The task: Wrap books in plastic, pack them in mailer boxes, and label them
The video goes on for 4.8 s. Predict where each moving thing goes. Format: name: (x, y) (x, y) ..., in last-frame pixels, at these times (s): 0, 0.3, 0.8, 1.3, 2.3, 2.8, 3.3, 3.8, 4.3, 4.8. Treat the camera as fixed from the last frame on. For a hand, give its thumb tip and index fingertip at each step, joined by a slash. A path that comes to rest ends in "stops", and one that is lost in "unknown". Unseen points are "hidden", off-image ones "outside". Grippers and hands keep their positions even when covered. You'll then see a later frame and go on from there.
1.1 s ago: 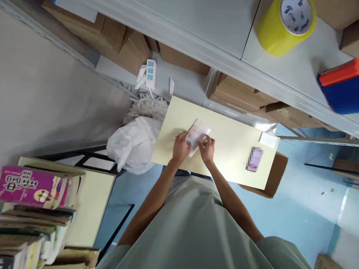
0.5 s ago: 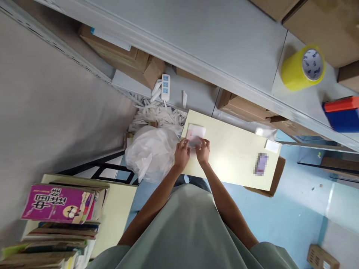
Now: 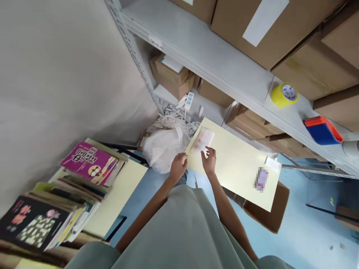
small cardboard mailer box with white labels: hidden outside outside outside hidden outside outside (242, 244) (266, 197) (261, 168)
left hand: (185, 159)/(188, 157) (165, 190)/(166, 190) outside/(101, 260) outside unknown
right hand: (203, 151)/(204, 147) (185, 177)/(186, 171) (139, 232)/(140, 222) (108, 268)/(113, 254) outside outside outside/(215, 267) (257, 249)/(255, 224) (278, 209)/(267, 193) (271, 179)/(262, 172)

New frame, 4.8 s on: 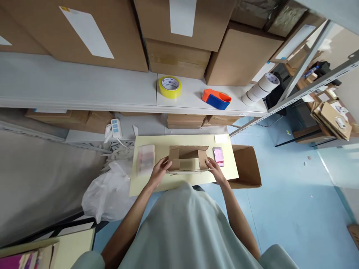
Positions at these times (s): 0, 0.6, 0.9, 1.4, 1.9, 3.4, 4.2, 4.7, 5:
small cardboard mailer box with white labels: (188, 159) (195, 153) (194, 154) (193, 155) (193, 156) (194, 156) stops
left hand: (172, 161)/(172, 156) (178, 154)/(175, 154) (177, 153)/(173, 152) (175, 156)/(172, 155) (171, 155)/(168, 153) (179, 159)/(177, 154) (183, 162)/(180, 157) (177, 159)/(176, 158) (177, 159)/(177, 157)
right hand: (207, 160)/(203, 157) (208, 153)/(205, 152) (207, 154)/(204, 154) (207, 154)/(204, 154) (210, 154)/(206, 152) (208, 157)/(206, 153) stops

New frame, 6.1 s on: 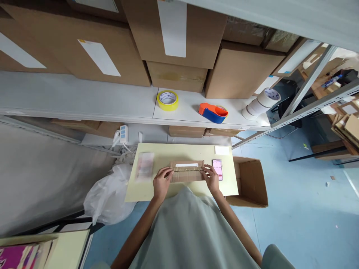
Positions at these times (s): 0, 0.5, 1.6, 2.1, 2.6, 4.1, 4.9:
orange and blue tape dispenser: (213, 113) (213, 113) (189, 149) (184, 166) (182, 178) (167, 174) (172, 177)
left hand: (172, 171)/(173, 171) (173, 163)/(175, 162) (156, 162)/(158, 155) (158, 176)/(158, 170) (151, 186)/(157, 178) unknown
right hand: (203, 170)/(200, 168) (208, 158)/(208, 155) (187, 157)/(193, 149) (182, 173)/(186, 166) (180, 189)/(183, 174) (162, 176)/(179, 175) (167, 179)/(182, 178)

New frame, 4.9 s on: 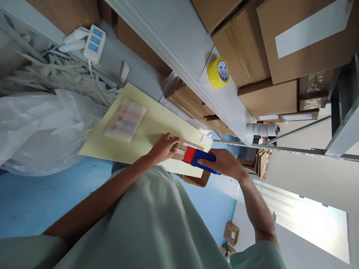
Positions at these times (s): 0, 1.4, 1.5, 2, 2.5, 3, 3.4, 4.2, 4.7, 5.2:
orange and blue tape dispenser: (201, 159) (195, 159) (195, 159) (197, 159) (206, 162) (215, 166) (208, 164) (196, 163) (226, 140) (237, 111)
left hand: (175, 150)/(181, 143) (177, 145)/(171, 144) (175, 145)/(170, 144) (179, 145)/(172, 143) (173, 142)/(168, 140) (169, 142)/(163, 141) (168, 142)/(163, 141) (169, 145)/(163, 144) (216, 132)/(211, 125) (252, 129)/(251, 126)
right hand: (197, 160)/(208, 164) (198, 159)/(198, 156) (198, 159)/(199, 157) (200, 159)/(200, 159) (209, 162)/(209, 164) (218, 167)/(218, 169) (209, 165)/(212, 166) (196, 165)/(196, 165) (228, 146)/(228, 145) (239, 121)/(241, 114)

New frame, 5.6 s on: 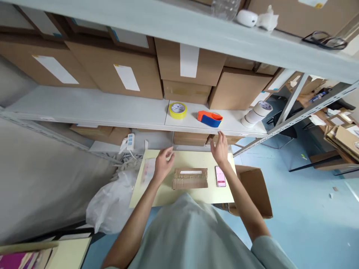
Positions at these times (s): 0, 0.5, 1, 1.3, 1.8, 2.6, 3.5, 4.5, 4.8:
small cardboard mailer box with white labels: (190, 179) (191, 179) (192, 179) (194, 168) (191, 174) (192, 173) (191, 172) (193, 174) (193, 174)
left hand: (174, 153)/(174, 148) (188, 178)/(177, 175) (179, 176)/(178, 177) (176, 174)/(178, 173) (173, 185)/(175, 180) unknown
right hand: (213, 139)/(217, 131) (195, 175)/(207, 172) (204, 180)/(206, 184) (211, 176)/(210, 175) (208, 185)/(205, 181) (209, 175)/(207, 175) (206, 167)/(207, 164) (206, 161)/(210, 161) (209, 170)/(213, 171)

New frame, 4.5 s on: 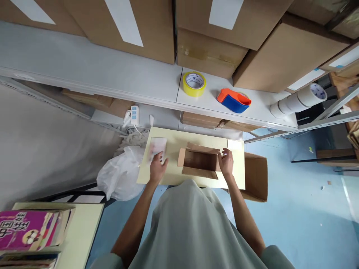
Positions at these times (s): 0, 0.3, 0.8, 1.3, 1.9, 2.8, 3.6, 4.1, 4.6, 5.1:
plastic-wrapped book: (158, 150) (157, 151) (158, 152) (177, 149) (223, 163) (202, 164) (212, 162) stops
left hand: (168, 158)/(163, 152) (158, 154)/(151, 153) (159, 155)/(152, 156) (177, 154)/(170, 150) (213, 165)/(206, 161) (181, 160)/(181, 151) (191, 166)/(190, 158) (193, 176)/(191, 161) (192, 167)/(189, 156) (191, 160)/(192, 148)
right hand: (219, 151)/(221, 149) (222, 162)/(225, 162) (219, 165)/(220, 167) (196, 160)/(195, 154) (223, 163)/(218, 161) (209, 162)/(203, 160) (225, 167)/(227, 164) (222, 167)/(227, 162) (208, 175)/(210, 165) (216, 163)/(220, 151)

